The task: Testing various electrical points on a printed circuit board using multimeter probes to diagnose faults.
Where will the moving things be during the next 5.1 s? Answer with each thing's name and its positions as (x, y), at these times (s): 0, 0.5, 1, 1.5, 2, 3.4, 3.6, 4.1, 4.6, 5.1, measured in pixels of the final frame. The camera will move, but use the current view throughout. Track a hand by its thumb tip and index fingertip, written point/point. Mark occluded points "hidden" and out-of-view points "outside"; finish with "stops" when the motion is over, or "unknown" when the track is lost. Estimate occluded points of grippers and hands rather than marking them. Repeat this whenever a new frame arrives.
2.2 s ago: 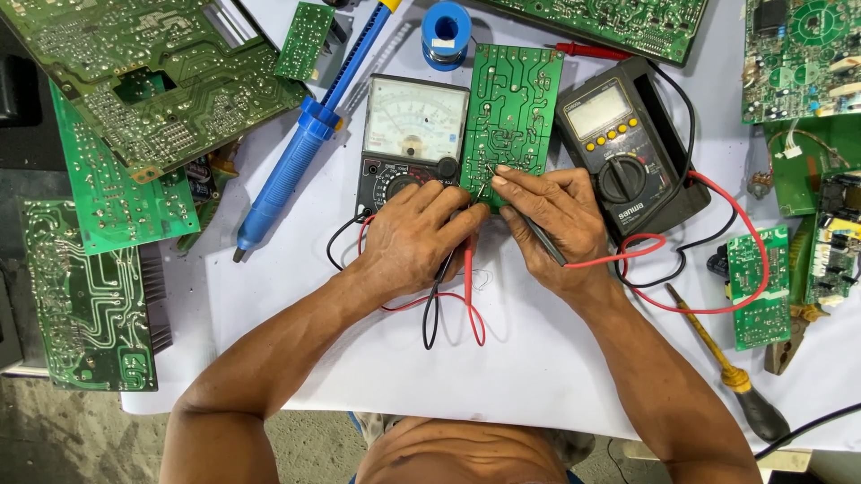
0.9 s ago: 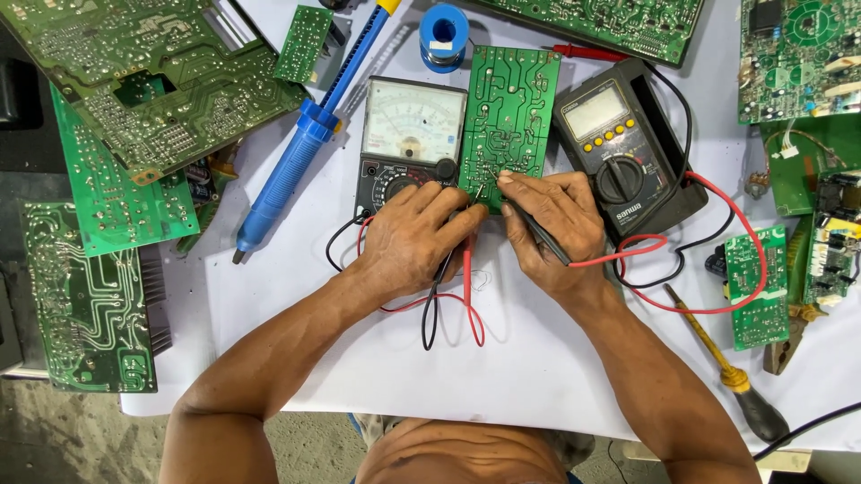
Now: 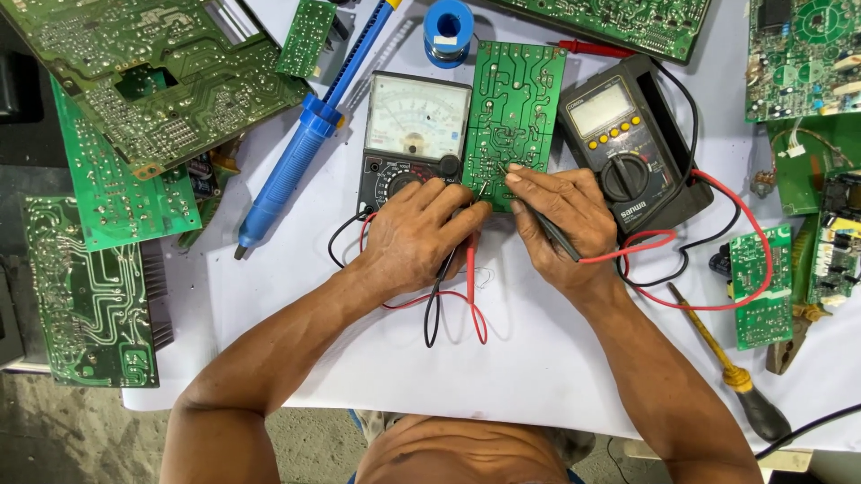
black multimeter probe with red lead: (549, 226) (551, 222) (550, 222) (547, 222) (652, 178) (656, 130) stops
red multimeter probe with red lead: (471, 258) (471, 258) (471, 258) (471, 258) (471, 258) (562, 196) (562, 200) stops
black multimeter probe with black lead: (448, 258) (448, 257) (447, 258) (446, 259) (444, 258) (457, 219) (473, 206) stops
left hand: (474, 227)/(491, 207) (474, 227)/(491, 207) (473, 226)/(490, 207) (473, 226)/(490, 207) (480, 228)/(489, 212) (489, 211)/(498, 191) (502, 190)/(509, 169) (508, 196)/(517, 181) (502, 190)/(512, 172) (507, 189)/(519, 172)
right hand: (512, 195)/(499, 180) (514, 192)/(502, 178) (509, 196)/(498, 177) (505, 193)/(495, 173) (614, 168)/(612, 156) (541, 182)/(545, 176) (538, 185)/(542, 176) (536, 182)/(535, 179) (540, 178)/(540, 168) (537, 179)/(536, 167)

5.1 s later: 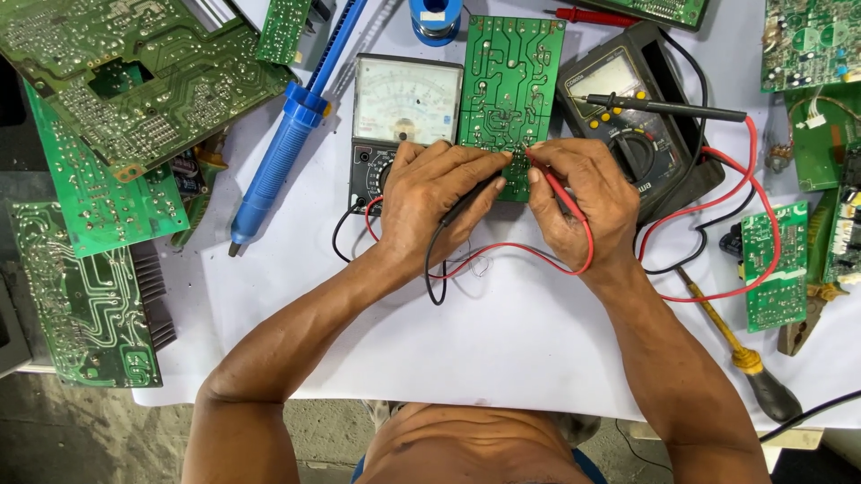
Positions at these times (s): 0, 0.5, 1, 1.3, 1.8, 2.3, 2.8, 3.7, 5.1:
red multimeter probe with red lead: (557, 187) (558, 187) (562, 187) (563, 188) (560, 189) (555, 195) (544, 197) (546, 202) (543, 193)
left hand: (502, 178)/(515, 159) (504, 176)/(516, 155) (505, 176)/(516, 154) (515, 171)/(524, 148) (511, 171)/(522, 152) (506, 184)/(516, 166) (502, 193)/(512, 178) (508, 192)/(519, 181) (499, 185)/(509, 172)
right hand: (534, 165)/(533, 152) (538, 165)/(538, 155) (541, 162)/(542, 152) (539, 164)/(540, 153) (540, 162)/(538, 152) (531, 173)/(532, 163) (524, 176)/(526, 166) (531, 180)/(536, 173) (526, 171)/(529, 154)

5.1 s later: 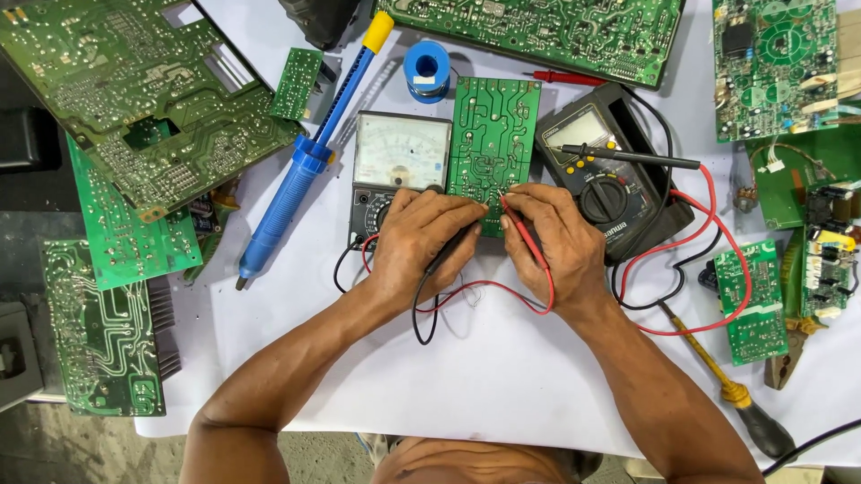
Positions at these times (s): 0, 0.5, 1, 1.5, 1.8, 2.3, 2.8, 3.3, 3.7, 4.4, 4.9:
black multimeter probe with black lead: (451, 246) (448, 246) (446, 245) (451, 245) (450, 246) (451, 249) (449, 251) (450, 247) (449, 247) (427, 229) (428, 232)
left hand: (480, 227)/(488, 215) (477, 227)/(486, 218) (478, 225)/(485, 215) (478, 224)/(487, 215) (479, 225)/(486, 213) (480, 229)/(490, 217) (480, 230)/(489, 223) (479, 226)/(488, 217) (478, 226)/(486, 219) (457, 218)/(468, 208) (458, 220)/(472, 213)

